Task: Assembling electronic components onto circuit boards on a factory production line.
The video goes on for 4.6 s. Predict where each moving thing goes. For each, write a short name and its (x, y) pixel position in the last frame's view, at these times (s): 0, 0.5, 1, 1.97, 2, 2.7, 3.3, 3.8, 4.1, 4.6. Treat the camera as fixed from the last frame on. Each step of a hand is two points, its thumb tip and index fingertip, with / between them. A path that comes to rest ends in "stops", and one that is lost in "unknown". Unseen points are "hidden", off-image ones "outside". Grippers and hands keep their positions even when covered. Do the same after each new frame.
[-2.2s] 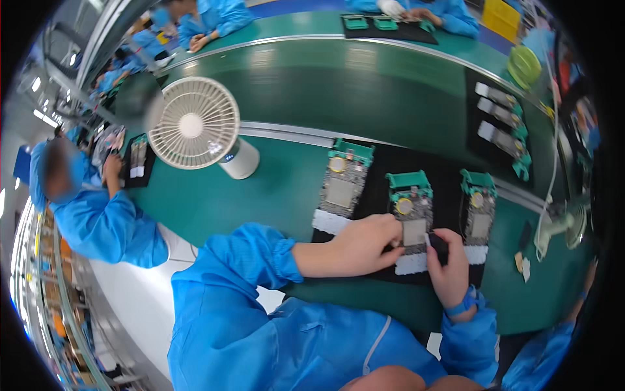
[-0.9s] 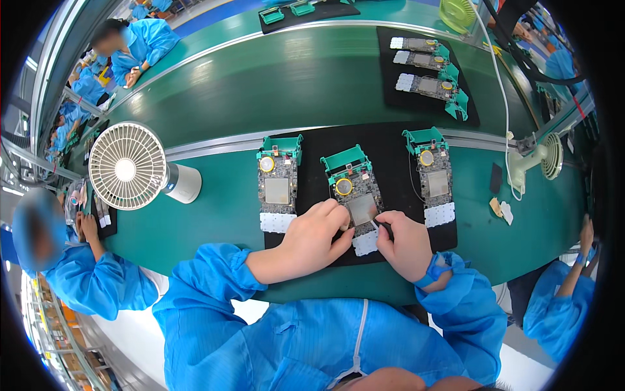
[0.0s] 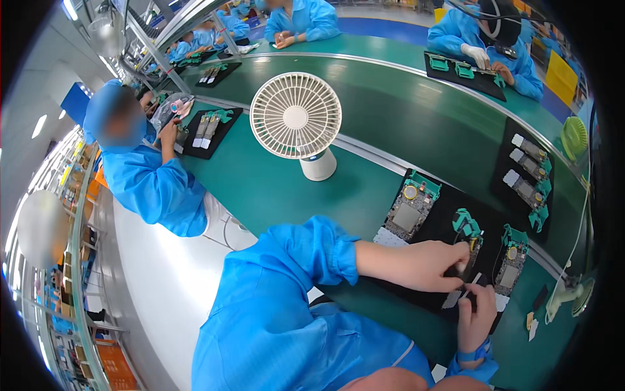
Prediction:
circuit board with green plastic end: (465, 254) (468, 272) (461, 291) (456, 293) stops
small black tool with white edge: (478, 282) (468, 315) (500, 260) (484, 266) (484, 265) (484, 282) (474, 270) (476, 280) (490, 278) (483, 268)
left hand: (458, 284)/(460, 263) (456, 259)/(491, 237) (454, 275)/(482, 260) (449, 270)/(476, 260) (449, 271)/(476, 260) (457, 276)/(473, 259) (456, 276)/(472, 261) (457, 266)/(481, 265) (455, 271)/(480, 266) (455, 272)/(472, 266)
right hand: (464, 298)/(469, 288) (464, 310)/(468, 311) (498, 269)/(495, 259) (460, 282)/(481, 255) (462, 280)/(483, 254) (482, 290)/(488, 266) (475, 284)/(477, 262) (451, 301)/(467, 290) (470, 291)/(480, 293) (471, 281)/(479, 282)

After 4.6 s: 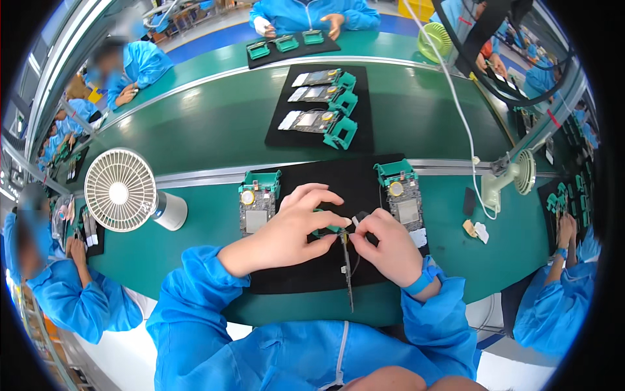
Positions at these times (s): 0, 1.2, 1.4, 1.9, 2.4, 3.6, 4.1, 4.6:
circuit board with green plastic end: (346, 259) (343, 243) (343, 249) (340, 241) (340, 241) (339, 241) stops
small black tool with white edge: (360, 220) (356, 235) (355, 243) (353, 234) (357, 237) (352, 233) stops
left hand: (328, 241)/(343, 227) (329, 267)/(332, 225) (333, 272)/(337, 227) (327, 267)/(330, 228) (327, 274)/(329, 275) (331, 273)/(331, 270) (186, 225)/(171, 225) (174, 198)/(157, 195)
right hand: (355, 239)/(366, 234) (348, 268)/(350, 252) (347, 270)/(348, 261) (342, 264)/(347, 256) (351, 265)/(352, 260) (345, 259)/(349, 253) stops

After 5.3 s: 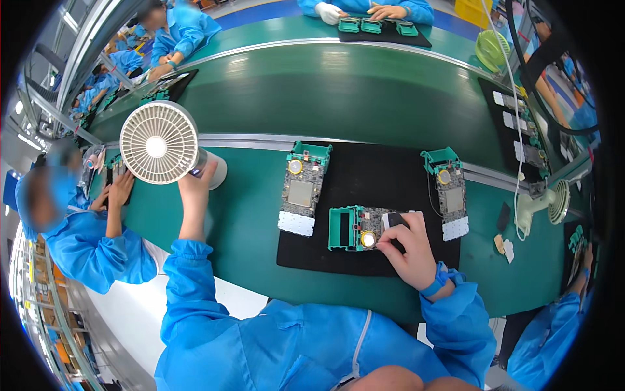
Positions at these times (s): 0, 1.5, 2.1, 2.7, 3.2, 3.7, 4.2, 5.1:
small black tool with white edge: (394, 221) (390, 224) (388, 253) (386, 254) (382, 256) (387, 253) (399, 251) (397, 245)
left hand: (214, 164)/(191, 155) (361, 256)/(358, 254) (359, 258)/(357, 257) (358, 258)/(356, 258) (358, 257)/(357, 257) (358, 256)/(357, 254) (364, 255)/(364, 250) (365, 254)/(371, 247)
right hand: (380, 248)/(385, 243) (378, 249)/(383, 244) (383, 259)/(380, 245) (382, 256)/(380, 246) (377, 258)/(376, 249) (379, 256)/(380, 247) (392, 254)/(394, 243) (386, 260)/(385, 252)

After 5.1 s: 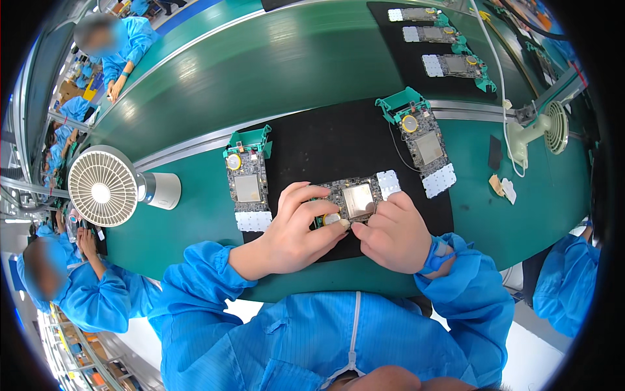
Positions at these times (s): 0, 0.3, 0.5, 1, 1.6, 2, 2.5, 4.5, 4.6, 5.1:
small black tool with white edge: (372, 217) (374, 221) (375, 205) (375, 203) (369, 226) (369, 226) (388, 177) (355, 225) (355, 233) (355, 237)
left hand: (338, 236)/(340, 228) (339, 236)/(342, 227) (339, 237)/(342, 227) (338, 235)/(343, 225) (334, 235)/(345, 226) (332, 237)/(344, 227) (324, 233)/(352, 184) (341, 219)/(351, 203) (342, 219)/(351, 199) (342, 232)/(355, 196)
right hand: (365, 236)/(359, 230) (368, 228)/(360, 220) (374, 224)/(366, 217) (370, 226)/(374, 220) (365, 231)/(359, 211) (365, 231)/(362, 218) (391, 183)/(385, 168) (367, 245)/(354, 234) (368, 257)/(354, 248) (360, 260)/(350, 252)

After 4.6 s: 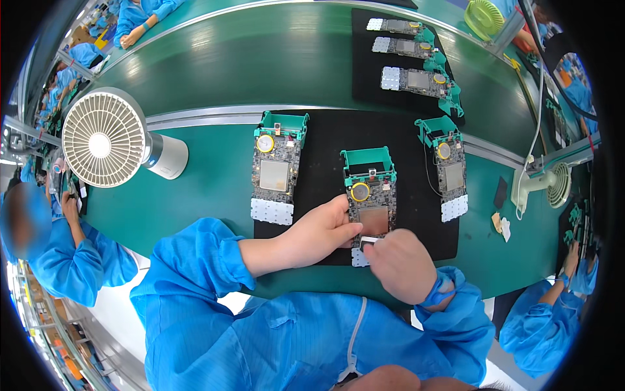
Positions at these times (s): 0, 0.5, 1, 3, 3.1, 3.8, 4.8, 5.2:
circuit board with green plastic end: (371, 204) (372, 205) (370, 203) (345, 157) stops
circuit board with green plastic end: (448, 168) (448, 168) (448, 168) (413, 191) (412, 191) (404, 192) (406, 192) (430, 174)
small black tool with white edge: (370, 241) (369, 245) (367, 244) (455, 205) (452, 209) (434, 224) (434, 223) (456, 213)
left hand: (359, 226)/(370, 207) (356, 238)/(374, 205) (354, 239)/(369, 204) (394, 247)/(398, 228) (396, 244)/(398, 226) (400, 231)/(398, 224) (399, 236)/(396, 227) (419, 217)/(445, 191)
right hand: (378, 266)/(368, 256) (369, 268)/(363, 259) (366, 268)/(364, 265) (449, 209)/(454, 183) (446, 214)/(452, 187) (431, 227)/(435, 213) (436, 223)/(440, 209) (436, 225)/(450, 218)

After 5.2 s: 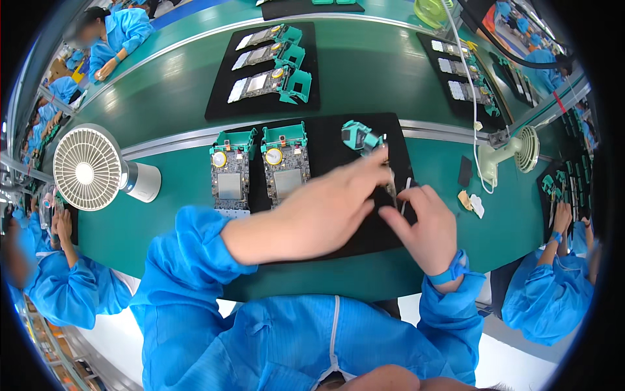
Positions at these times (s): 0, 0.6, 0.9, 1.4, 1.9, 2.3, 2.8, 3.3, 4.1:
circuit board with green plastic end: (378, 166) (366, 218) (369, 220) (366, 223) (368, 222) (373, 219) (378, 217) (380, 205) (401, 192)
small black tool with white edge: (408, 198) (395, 168) (389, 199) (374, 207) (369, 202) (373, 197) (374, 184) (375, 174) (399, 163)
left hand: (362, 207)/(382, 177) (341, 200)/(374, 177) (340, 199)/(371, 177) (338, 200)/(359, 175) (339, 195)/(354, 174) (348, 195)/(359, 175) (358, 193)/(368, 175) (361, 186)/(371, 168) (379, 177)/(395, 155)
right hand: (389, 213)/(403, 204) (393, 178)/(388, 162) (388, 206)/(381, 183) (370, 209)/(364, 196) (367, 206)/(361, 199) (372, 200)/(369, 190) (376, 190)/(373, 173) (381, 181)/(378, 167) (401, 169)/(400, 152)

